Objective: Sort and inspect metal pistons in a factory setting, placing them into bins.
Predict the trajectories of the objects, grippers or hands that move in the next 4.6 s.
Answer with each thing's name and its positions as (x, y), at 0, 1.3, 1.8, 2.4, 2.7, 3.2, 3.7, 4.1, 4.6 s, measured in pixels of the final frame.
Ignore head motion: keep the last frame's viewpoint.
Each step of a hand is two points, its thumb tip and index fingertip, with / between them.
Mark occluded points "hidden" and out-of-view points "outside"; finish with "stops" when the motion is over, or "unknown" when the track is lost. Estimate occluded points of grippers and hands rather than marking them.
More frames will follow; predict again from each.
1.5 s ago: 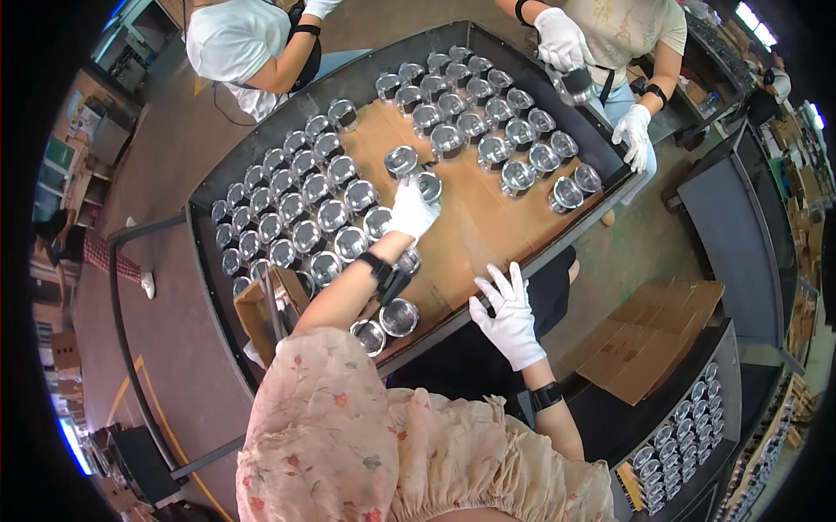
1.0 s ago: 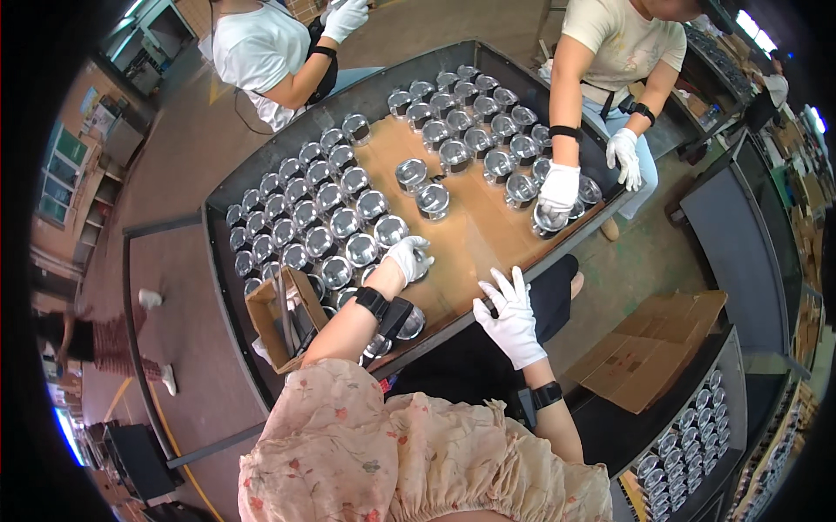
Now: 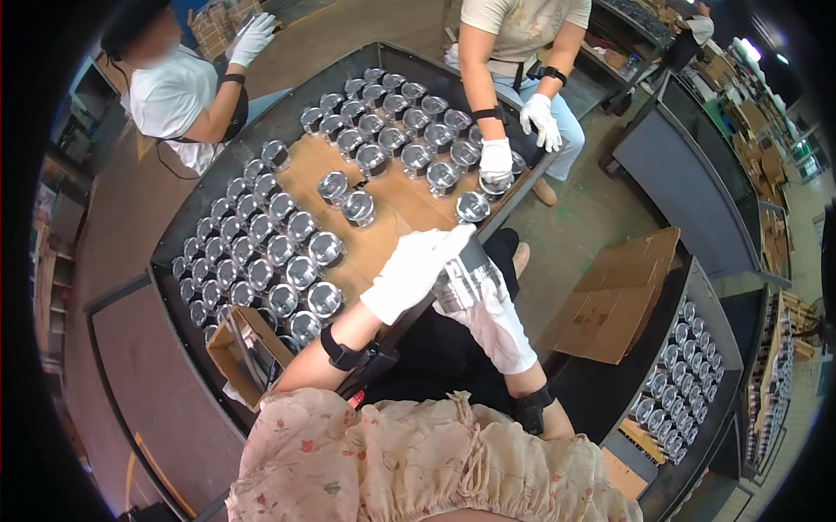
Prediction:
silver metal piston: (462, 277) (465, 269) (457, 262) (491, 253) (491, 257) (505, 291) (440, 270) (388, 228) (388, 233)
left hand: (458, 254)/(464, 233) (457, 228)/(454, 239) (445, 236)/(449, 232) (430, 267)/(433, 255) (462, 267)/(439, 229) (505, 318)/(476, 239) (469, 296)/(424, 233) (406, 241)/(387, 221) (367, 250)/(348, 228)
right hand: (487, 286)/(476, 254) (505, 259)/(455, 256) (509, 261)/(442, 264) (463, 282)/(515, 245) (496, 295)/(498, 248) (538, 258)/(501, 242) (505, 254)/(472, 241) (421, 305)/(423, 283) unknown

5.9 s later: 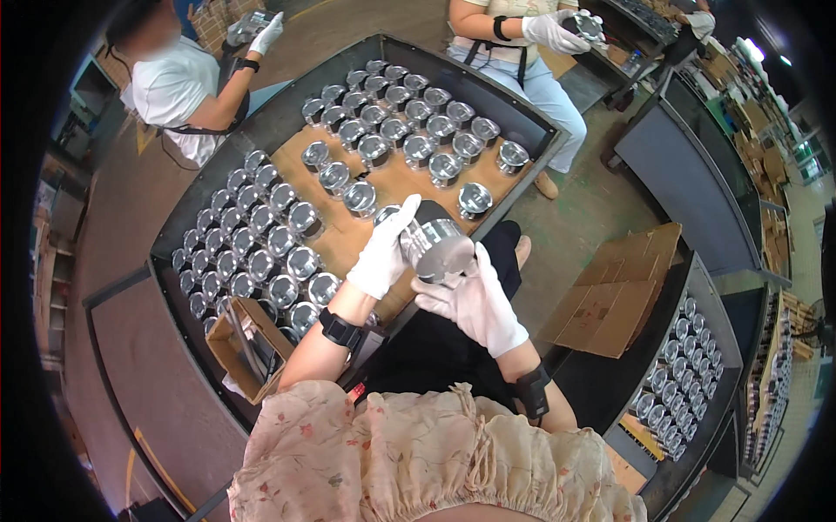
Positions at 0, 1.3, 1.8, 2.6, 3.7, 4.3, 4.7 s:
silver metal piston: (436, 249) (482, 267) (467, 276) (470, 272) (559, 274) (441, 267) (418, 259)
left hand: (410, 202)/(428, 204) (489, 291)/(453, 226) (486, 305)/(443, 232) (486, 293)/(491, 276) (487, 298)/(492, 282) (421, 262)/(426, 240) (420, 258)/(407, 253)
right hand: (482, 247)/(434, 253) (515, 242)/(475, 226) (528, 239)/(493, 219) (515, 241)/(478, 229) (572, 257)/(582, 248) (485, 249)/(464, 237) (432, 309)/(426, 283)

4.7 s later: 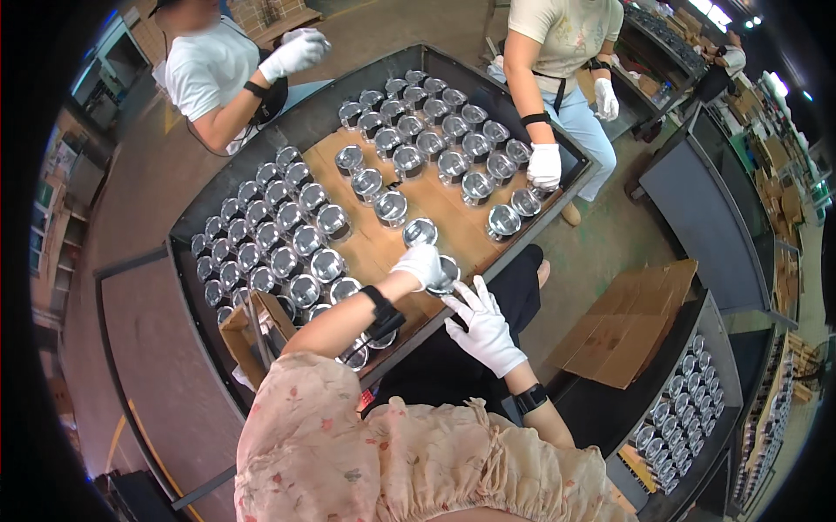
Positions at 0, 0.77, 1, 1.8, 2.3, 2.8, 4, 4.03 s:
silver metal piston: (333, 221) (333, 221) (330, 220) (444, 242) (524, 280) (540, 261) (501, 305) (498, 304)
left hand: (443, 273)/(430, 267) (346, 216)/(344, 217) (343, 218)/(341, 223) (424, 204)/(442, 214) (510, 249)/(513, 249) (479, 265)/(484, 249) (502, 334)/(474, 251) (497, 339)/(469, 252)
right hand: (451, 325)/(449, 299) (454, 323)/(449, 300) (452, 323)/(446, 301) (488, 300)/(479, 276) (531, 286)/(477, 285) (572, 271)/(534, 253) (560, 263)/(514, 246) (557, 262)/(512, 247)

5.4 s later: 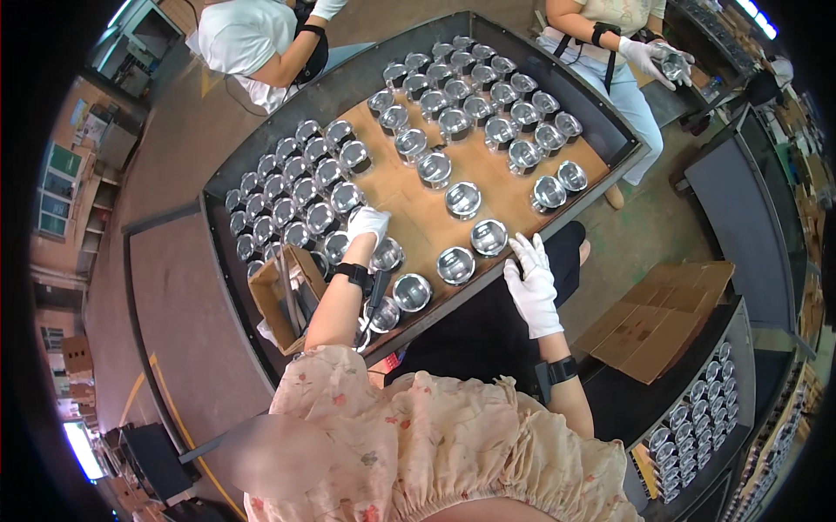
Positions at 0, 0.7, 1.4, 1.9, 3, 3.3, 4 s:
silver metal piston: (364, 222) (472, 196) (582, 239) (566, 243) (428, 219) (437, 227) (438, 229)
left hand: (389, 215)/(376, 220) (452, 168)/(468, 167) (542, 209)/(552, 199) (537, 241)/(546, 217) (437, 230)/(424, 210) (449, 238)/(433, 212) (409, 251)/(404, 236)
right hand: (511, 264)/(512, 242) (513, 262)/(510, 248) (610, 247)/(551, 231) (529, 264)/(591, 241) (482, 280)/(485, 257) (483, 282)/(485, 259) (488, 279)/(492, 261)

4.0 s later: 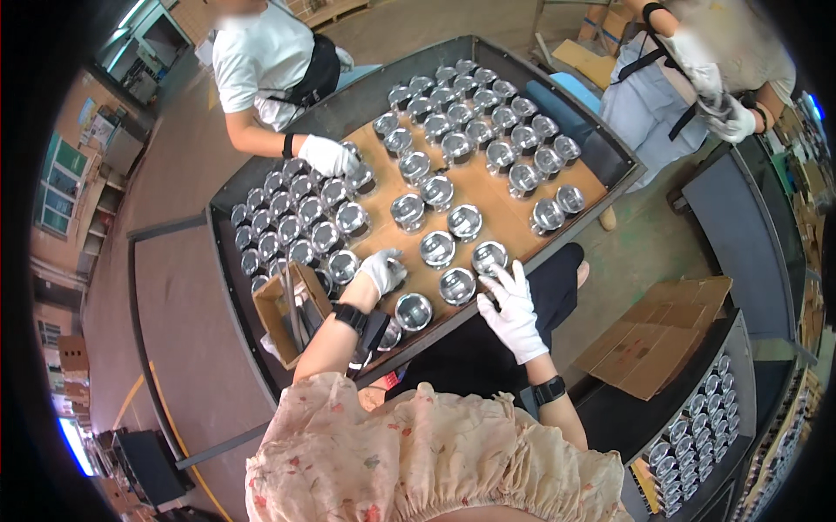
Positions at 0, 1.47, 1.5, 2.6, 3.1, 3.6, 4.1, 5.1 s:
silver metal piston: (389, 271) (534, 257) (535, 257) (553, 306) (578, 345) (566, 346) (563, 307) (461, 250)
left hand: (405, 273)/(400, 258) (504, 237)/(508, 221) (504, 238)/(508, 222) (548, 332)/(544, 267) (559, 367)/(580, 297) (554, 371)/(560, 299) (555, 350)/(552, 249) (458, 248)/(446, 243)
right hand: (483, 299)/(486, 281) (565, 267)/(521, 248) (566, 269)/(528, 245) (582, 290)/(538, 278) (584, 299)/(535, 287) (589, 311)/(540, 297) (605, 281)/(566, 253) (491, 255)/(490, 237)

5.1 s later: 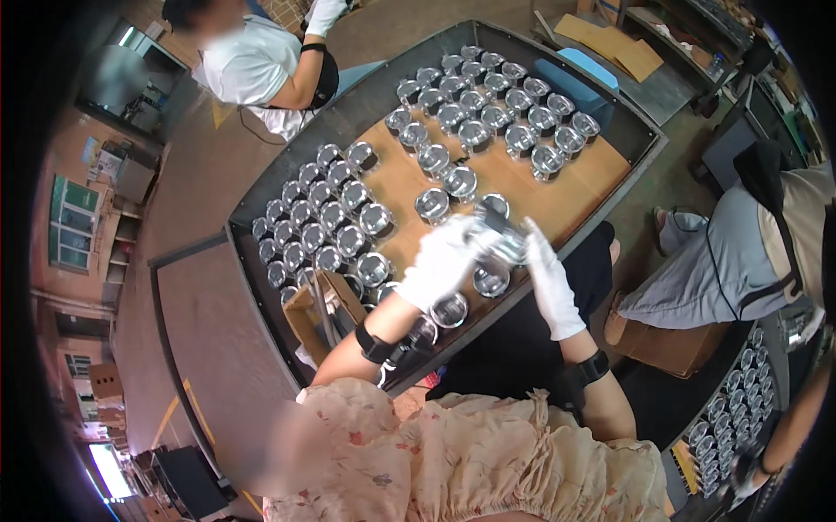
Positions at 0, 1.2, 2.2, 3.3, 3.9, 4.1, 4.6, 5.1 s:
silver metal piston: (498, 240) (409, 182) stops
silver metal piston: (376, 219) (374, 216) (399, 230) (573, 251) (569, 249) (584, 280) (543, 284) (544, 261)
left hand: (495, 238)/(482, 234) (389, 211)/(386, 212) (377, 210)/(385, 213) (532, 206)/(550, 207) (537, 254)/(545, 229) (587, 296)/(563, 237) (549, 318)/(519, 235) (527, 267)/(521, 225)
right hand: (529, 243)/(525, 224) (500, 276)/(504, 261) (497, 273)/(501, 260) (601, 253)/(544, 246) (546, 276)/(604, 234) (606, 247)/(566, 226) (589, 234)/(547, 227) (569, 228)/(533, 230)

